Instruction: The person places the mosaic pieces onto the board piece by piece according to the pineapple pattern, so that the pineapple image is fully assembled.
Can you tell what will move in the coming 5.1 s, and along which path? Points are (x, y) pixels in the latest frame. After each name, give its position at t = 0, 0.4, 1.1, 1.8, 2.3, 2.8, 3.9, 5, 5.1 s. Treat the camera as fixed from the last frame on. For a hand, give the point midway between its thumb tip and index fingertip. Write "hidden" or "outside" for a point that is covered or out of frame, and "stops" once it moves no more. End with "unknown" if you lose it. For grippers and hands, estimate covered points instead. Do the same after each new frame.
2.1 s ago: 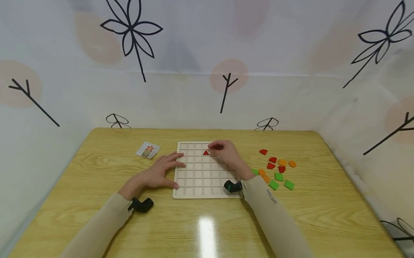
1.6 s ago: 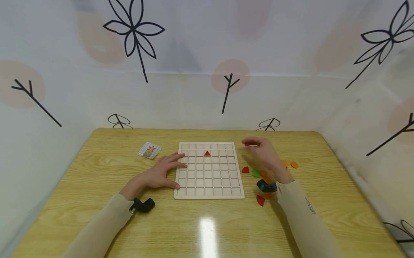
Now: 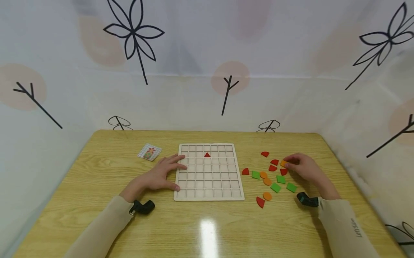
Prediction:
orange square tile: (283, 163) (289, 159) (283, 151) (252, 152) (224, 156) (210, 162) stops
right hand: (293, 163) (299, 157) (292, 151) (261, 153) (233, 158) (219, 163) (217, 162) unknown

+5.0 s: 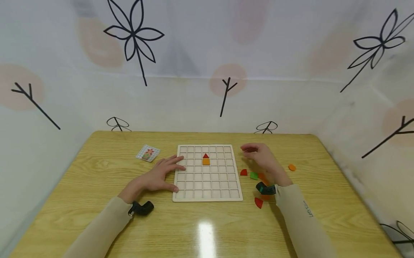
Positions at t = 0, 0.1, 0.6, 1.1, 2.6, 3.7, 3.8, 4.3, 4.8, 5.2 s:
red quarter-circle tile: hidden hidden (263, 154) (264, 153) hidden (215, 162) stops

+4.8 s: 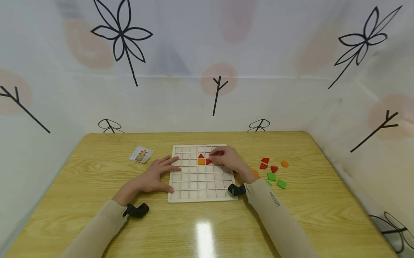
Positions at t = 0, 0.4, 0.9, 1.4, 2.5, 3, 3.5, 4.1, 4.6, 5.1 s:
red quarter-circle tile: (238, 171) (238, 171) (238, 171) (238, 170) (238, 158) (219, 153) (201, 155) (195, 159) stops
right hand: (219, 158) (235, 155) (248, 162) (247, 169) (246, 159) (227, 153) (209, 155) (202, 159) stops

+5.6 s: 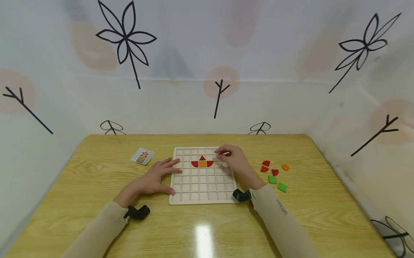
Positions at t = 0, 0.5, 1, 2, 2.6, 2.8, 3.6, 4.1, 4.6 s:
orange round tile: (256, 176) (256, 176) (256, 176) (256, 174) (235, 168) (222, 168) (204, 172) stops
right hand: (225, 155) (257, 165) (264, 177) (264, 175) (242, 170) (230, 169) (212, 174) (212, 174) (217, 168)

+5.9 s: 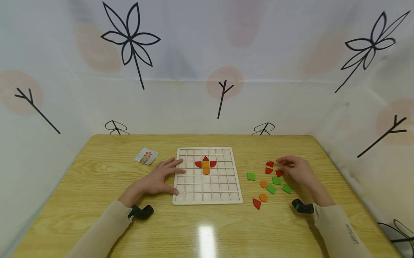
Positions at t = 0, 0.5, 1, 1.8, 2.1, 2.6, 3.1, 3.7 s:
red quarter-circle tile: (279, 173) (279, 172) (281, 171) (254, 169) (236, 169) (223, 166) (216, 170) (214, 171)
right hand: (287, 165) (287, 172) (288, 172) (262, 171) (246, 171) (230, 168) (223, 170) (221, 171)

